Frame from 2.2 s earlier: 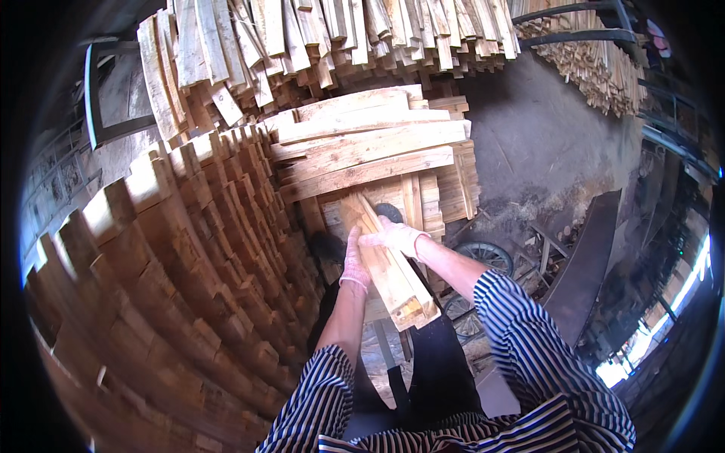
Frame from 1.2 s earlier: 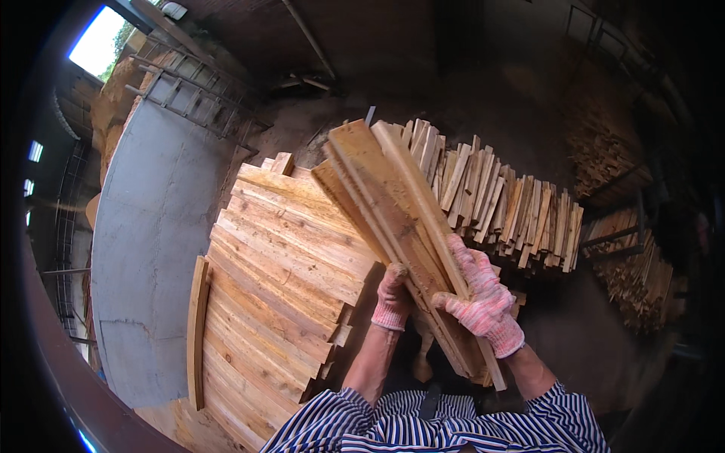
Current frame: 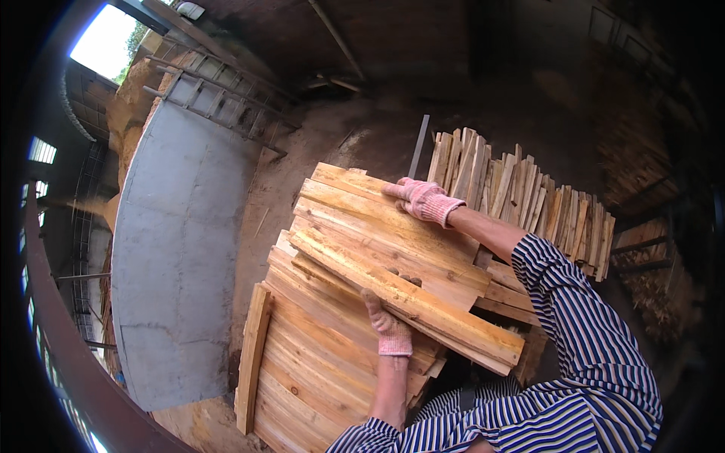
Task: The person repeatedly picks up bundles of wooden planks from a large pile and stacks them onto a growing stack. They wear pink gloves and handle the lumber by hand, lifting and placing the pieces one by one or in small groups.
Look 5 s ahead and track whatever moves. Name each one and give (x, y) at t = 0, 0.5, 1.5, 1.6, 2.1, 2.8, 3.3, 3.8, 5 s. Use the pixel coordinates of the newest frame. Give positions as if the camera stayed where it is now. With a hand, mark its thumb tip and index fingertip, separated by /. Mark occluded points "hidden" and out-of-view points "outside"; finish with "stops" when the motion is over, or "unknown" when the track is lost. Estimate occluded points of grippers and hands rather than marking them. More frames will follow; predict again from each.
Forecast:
bundle of wooden planks: (399, 297) (421, 276) (452, 360) (459, 358) (432, 408) outside outside outside outside
narrow wooden plank: hidden (393, 291) (341, 396) (342, 397) (331, 414) (324, 423) stops
left hand: (372, 292)/(389, 273) (413, 293)/(387, 269) (366, 391)/(330, 376) (369, 388)/(333, 372) (339, 406)/(299, 390) outside/(304, 451) outside/(305, 446) outside (294, 451)/(300, 441)
right hand: (397, 206)/(385, 194) (439, 307)/(429, 270) (454, 349)/(450, 351) (458, 349)/(452, 350) (432, 402)/(430, 397) (387, 449)/(391, 447) outside (399, 452)/(403, 450) outside

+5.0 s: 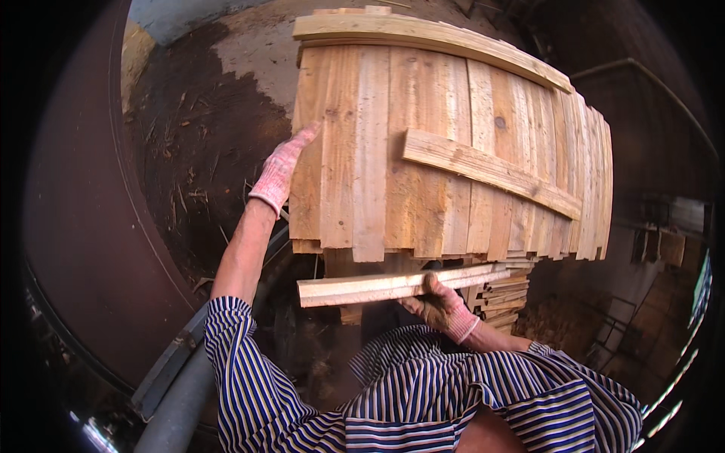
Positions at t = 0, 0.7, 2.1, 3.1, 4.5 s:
bundle of wooden planks: (408, 285) (625, 148) (441, 14) (569, 127) (577, 114)
narrow wooden plank: (496, 172) (496, 172) (496, 172) (496, 172) (516, 179)
left hand: (311, 129)/(322, 130) (319, 123)/(298, 126) (316, 137)/(295, 136) (378, 68)/(387, 21) (488, 181)/(500, 152)
right hand: (433, 272)/(419, 276) (614, 175)/(624, 145) (435, 18)/(413, 3) (570, 137)/(566, 113) (476, 286)/(480, 266)

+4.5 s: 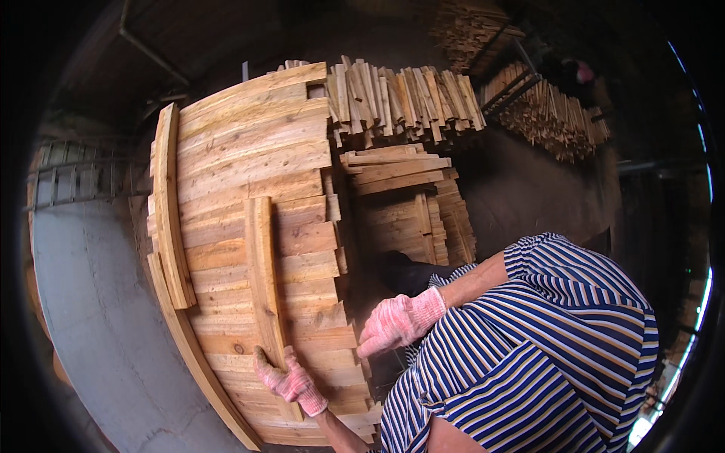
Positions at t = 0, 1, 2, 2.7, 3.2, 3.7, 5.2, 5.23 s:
narrow wooden plank: (268, 311) (433, 213) (422, 221) (408, 219) (421, 206) (337, 104) (309, 359) (316, 367)
pair of wooden planks: hidden hidden (394, 179) (396, 185) (430, 188) (381, 84) (292, 185) (293, 194)
left hand: (286, 350)/(256, 350) (427, 185)/(430, 190) (401, 204)/(409, 211) (399, 205)/(408, 209) (420, 195)/(420, 197) (399, 110)/(356, 116) (324, 369)/(305, 363) (329, 374)/(309, 368)
right hand: (382, 353)/(361, 354) (466, 194)/(464, 187) (415, 196)/(413, 195) (398, 190)/(393, 178) (439, 198)/(430, 196) (426, 123)/(401, 103) (303, 169)/(272, 189) (302, 173)/(272, 192)

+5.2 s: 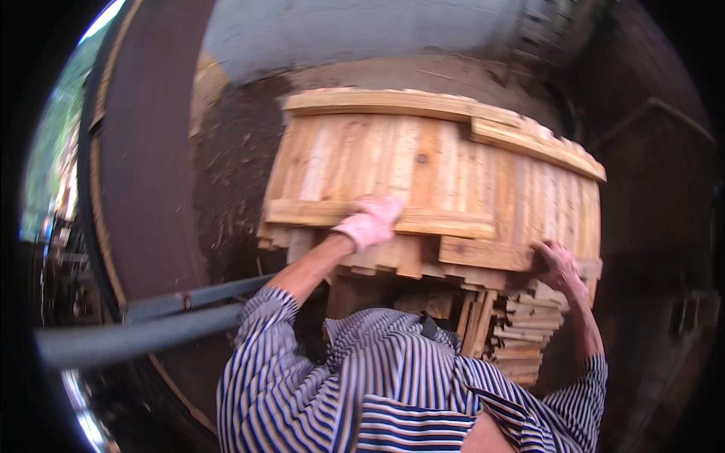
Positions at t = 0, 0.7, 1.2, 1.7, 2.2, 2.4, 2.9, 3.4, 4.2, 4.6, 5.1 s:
narrow wooden plank: (379, 217) (379, 210) (394, 208) hidden hidden hidden hidden hidden (391, 217) stops
pair of wooden planks: (521, 257) (535, 259) (542, 262) (551, 268) stops
bundle of wide wooden planks: (481, 330) (481, 330) (481, 330) (481, 330) (480, 332) (468, 329) (455, 344) (466, 330) (574, 292) (502, 217) (439, 179)
left hand: (381, 232)/(390, 215) (356, 231)/(369, 196) (383, 230)/(397, 191) (467, 333)/(459, 324) (463, 323)/(451, 325) (469, 319)/(458, 322) (462, 334)/(452, 334) (481, 322)/(474, 325) (545, 321)/(545, 310) (480, 212)/(485, 201) (339, 147)/(334, 139)
right hand: (540, 274)/(537, 248) (541, 268)/(535, 245) (557, 264)/(566, 244) (460, 349)/(476, 350) (473, 339)/(488, 338) (473, 325)/(478, 327) (467, 339)/(462, 342) (485, 325)/(476, 321) (552, 339)/(572, 316) (541, 232)/(523, 210) (437, 165)/(453, 149)

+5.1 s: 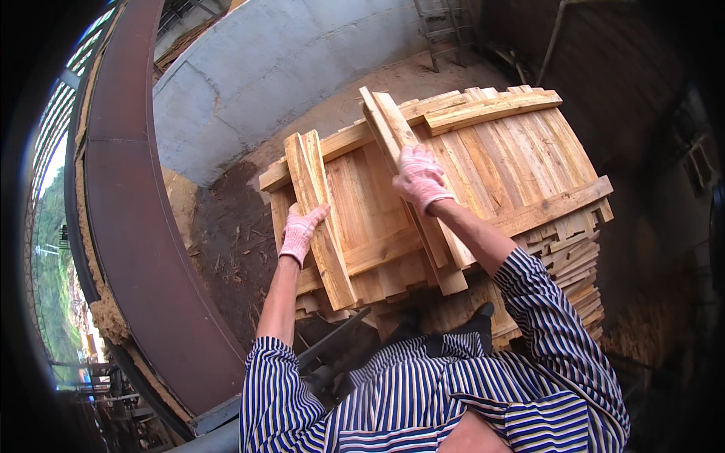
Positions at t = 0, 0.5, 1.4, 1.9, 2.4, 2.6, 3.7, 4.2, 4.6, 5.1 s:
bundle of wide wooden planks: (413, 187) (426, 173) (310, 226) (302, 230) hidden hidden hidden hidden hidden hidden
single wooden plank: (417, 221) (417, 221) (417, 221) (453, 187) (483, 178) (465, 167) stops
bundle of thin wooden planks: hidden hidden hidden hidden hidden hidden (592, 186) (592, 186) (592, 186) (565, 182)
left hand: (317, 204)/(309, 199) (317, 215)/(290, 209) (296, 218)/(290, 210) (295, 220)/(286, 208) (464, 216)/(450, 191) (558, 274)/(556, 265) (591, 230)/(582, 229) (562, 224)/(551, 228) (542, 188)/(530, 185) (540, 176)/(529, 182)
right hand: (405, 176)/(411, 154) (410, 174)/(423, 146) (314, 216)/(319, 194) (417, 168)/(417, 162) (475, 164)/(476, 135) (589, 192)/(596, 177) (597, 183)/(599, 179) (600, 228)/(598, 233) (576, 222)/(573, 223) (549, 192)/(552, 199)

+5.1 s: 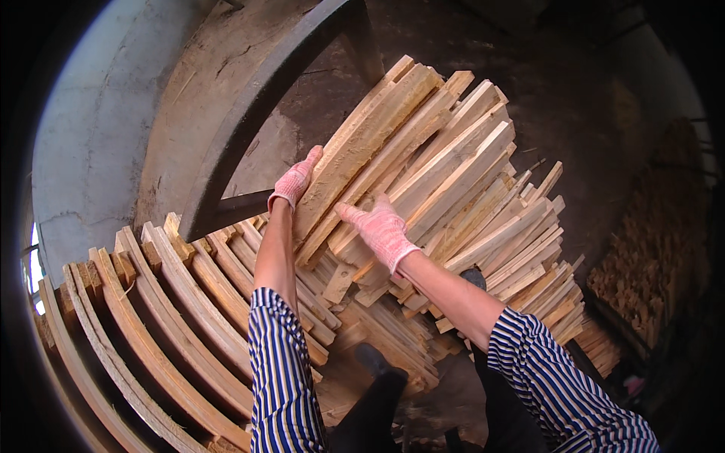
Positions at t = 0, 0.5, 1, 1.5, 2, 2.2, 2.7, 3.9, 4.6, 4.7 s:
bundle of thin wooden planks: (368, 164) (378, 194) (422, 222) (451, 302) (520, 366) (515, 363) outside hidden hidden hidden
orange-brown wooden plank: hidden hidden (418, 192) (418, 192) (418, 192) (418, 192) (418, 192) (418, 192) (414, 155) (421, 165)
left hand: (322, 147)/(314, 164) (343, 194)/(340, 206) (422, 252)/(396, 242) (445, 323)/(436, 299) (455, 314)/(484, 305) (452, 314)/(476, 303) outside/(392, 452) unknown
right hand: (336, 209)/(374, 196) (351, 232)/(403, 221) (441, 256)/(459, 213) (469, 330)/(485, 267) (484, 301)/(480, 306) (481, 311)/(479, 304) unknown

